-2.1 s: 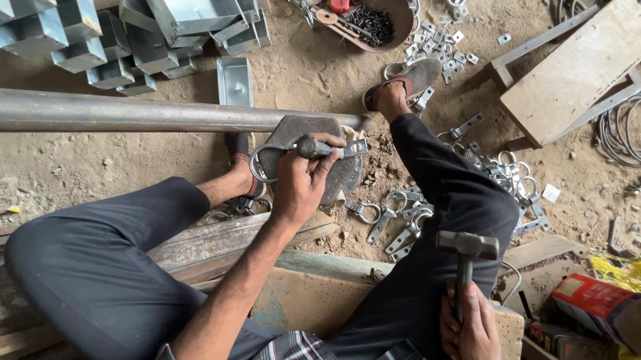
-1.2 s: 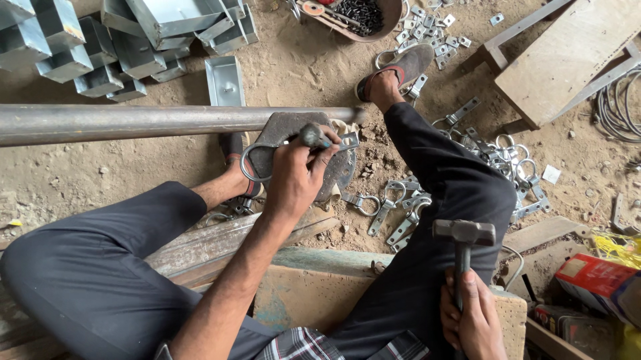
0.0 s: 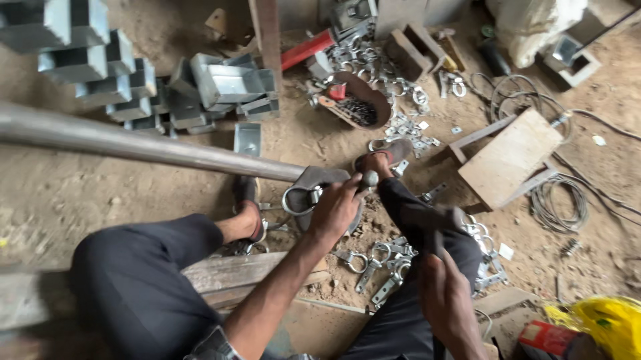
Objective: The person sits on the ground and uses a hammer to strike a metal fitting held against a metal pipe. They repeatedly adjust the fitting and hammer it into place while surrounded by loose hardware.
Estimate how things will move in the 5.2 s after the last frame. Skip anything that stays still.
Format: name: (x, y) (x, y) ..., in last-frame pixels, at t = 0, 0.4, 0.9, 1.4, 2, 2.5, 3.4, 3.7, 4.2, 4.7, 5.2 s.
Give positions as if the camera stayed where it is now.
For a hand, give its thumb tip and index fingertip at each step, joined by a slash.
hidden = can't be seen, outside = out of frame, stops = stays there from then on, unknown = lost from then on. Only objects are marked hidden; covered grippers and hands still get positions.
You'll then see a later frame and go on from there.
small sledge hammer: (436, 233) (458, 292) (455, 289) (455, 290) (457, 289) (457, 287) (570, 253) (439, 234) (450, 289) stops
steel punch: (366, 184) (318, 187) (339, 189) (352, 187) (353, 187) (358, 187) (373, 192) (366, 192) (336, 190) (347, 184) (357, 186)
left hand: (366, 191)/(364, 171) (334, 191)/(334, 189) (355, 193)/(357, 191) (365, 192)/(367, 192) (367, 192)/(368, 192) (370, 198)/(370, 192) (376, 198)/(379, 188) (369, 192)/(374, 185) (351, 194)/(352, 191) (361, 191)/(361, 191) (369, 196)/(369, 189)
right hand: (433, 264)/(423, 265) (470, 309)/(466, 301) (460, 305)/(441, 316) (461, 306)/(442, 318) (462, 302)/(443, 318) (461, 302)/(442, 317) (446, 231)/(437, 237) (440, 260)/(424, 270) (456, 316)/(436, 318) (459, 315)/(439, 318) (454, 304)/(436, 317)

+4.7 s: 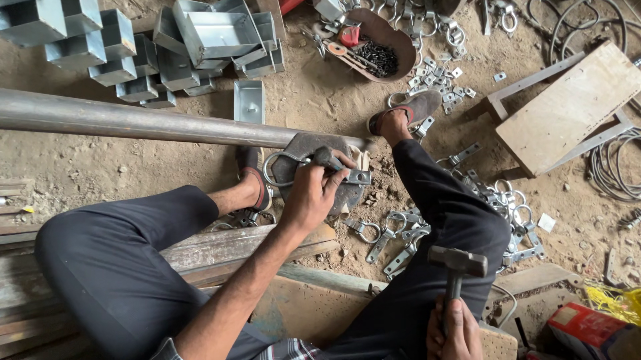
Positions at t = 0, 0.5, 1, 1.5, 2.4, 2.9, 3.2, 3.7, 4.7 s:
small sledge hammer: (455, 277) (452, 275) (439, 273) (495, 231) (446, 287) (438, 282) (432, 281) (414, 258) (461, 287)
steel punch: (330, 161) (342, 162) (352, 171) (359, 176) (322, 164) (331, 169) (340, 174) (350, 178) (314, 150)
left hand: (346, 169)/(347, 168) (357, 174)/(357, 165) (357, 177)/(363, 162) (361, 179)/(363, 167) (336, 169)/(341, 167) (344, 179)/(347, 177) (349, 182)/(351, 169) (358, 180)/(358, 175) (330, 154)/(332, 150)
right hand: (462, 304)/(440, 304) (455, 295)/(434, 307) (439, 295)/(420, 300) (493, 261)/(461, 263) (454, 308)/(428, 320) (447, 304)/(423, 316) (441, 302)/(419, 318) (419, 282)/(403, 295) (463, 309)/(438, 316)

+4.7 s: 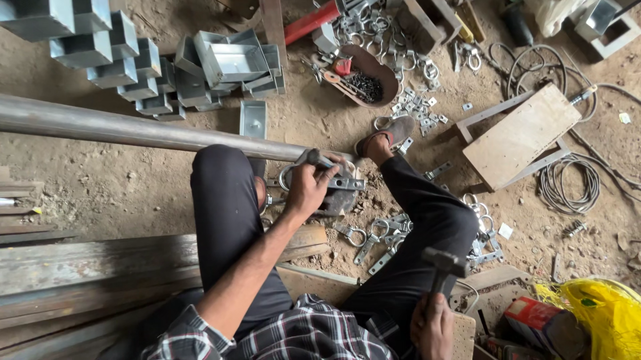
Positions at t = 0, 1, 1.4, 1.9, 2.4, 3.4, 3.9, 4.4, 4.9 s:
small sledge hammer: (441, 275) (443, 268) (441, 268) (416, 255) (421, 191) (428, 266) (429, 265) (428, 264) (409, 218)
steel punch: (322, 161) (336, 169) (348, 169) (355, 174) (358, 178) (332, 167) (333, 168) (341, 173) (354, 177)
left hand: (335, 165)/(336, 162) (345, 177)/(348, 173) (353, 173)/(351, 173) (357, 179)/(356, 170) (361, 179)/(363, 162) (344, 174)/(346, 171) (346, 175)/(348, 172) (349, 180)/(350, 169) (359, 181)/(356, 174)
right hand: (443, 293)/(423, 300) (445, 286)/(423, 297) (443, 286)/(423, 298) (415, 274)/(406, 287) (409, 213)/(402, 219) (430, 284)/(412, 296) (432, 282)/(414, 296) (436, 283)/(413, 298) (414, 242)/(398, 253)

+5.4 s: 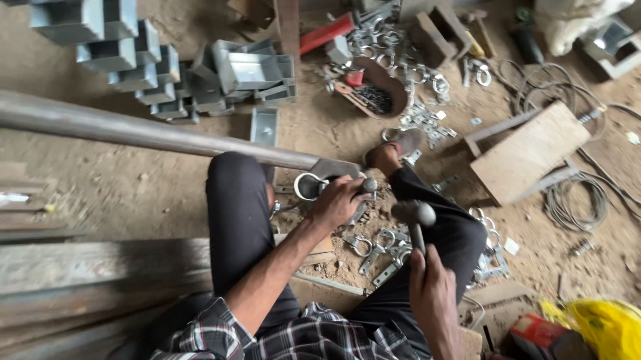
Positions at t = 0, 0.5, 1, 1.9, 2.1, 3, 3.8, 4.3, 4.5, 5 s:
small sledge hammer: (415, 227) (428, 281) (424, 277) (556, 287) (387, 216) (433, 287) (504, 212) (442, 223) (443, 268) (439, 277)
steel punch: (366, 188) (329, 185) (336, 190) (360, 193) (357, 188) (339, 177) (362, 177) (359, 168) (341, 168) (336, 178)
left hand: (371, 190)/(366, 185) (341, 189)/(342, 185) (349, 192)/(349, 187) (355, 197)/(359, 175) (363, 194)/(361, 175) (349, 183)/(347, 179) (353, 185)/(347, 183) (358, 180)/(351, 170) (350, 176)/(351, 174) (349, 185)/(348, 181)
right hand: (416, 249)/(411, 258) (431, 304)/(411, 312) (429, 298)/(409, 307) (483, 281)/(464, 266) (388, 239)/(387, 241) (435, 308)/(416, 319) (501, 243)/(464, 267) (449, 249)/(428, 265) (446, 290)/(425, 303) (444, 296)/(423, 307)

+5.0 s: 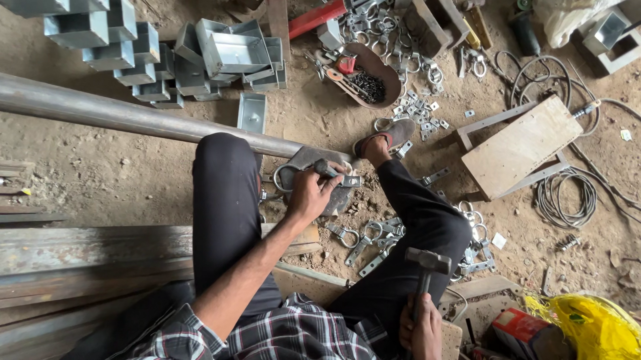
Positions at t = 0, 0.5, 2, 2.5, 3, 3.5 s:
small sledge hammer: (426, 274) (427, 273) (423, 270) (420, 265) (421, 264) (400, 241)
steel punch: (327, 170) (333, 169) (326, 160) (324, 168) (327, 163) (349, 166)
left hand: (340, 177)/(339, 174) (344, 174)/(344, 170) (335, 165)/(336, 165) (338, 174)/(338, 171) (339, 171)/(337, 168) (345, 175)/(341, 171)
right hand: (430, 293)/(408, 304) (429, 291)/(408, 302) (422, 290)/(403, 299) (423, 285)/(402, 295) (423, 284)/(402, 296) (403, 264)/(390, 277)

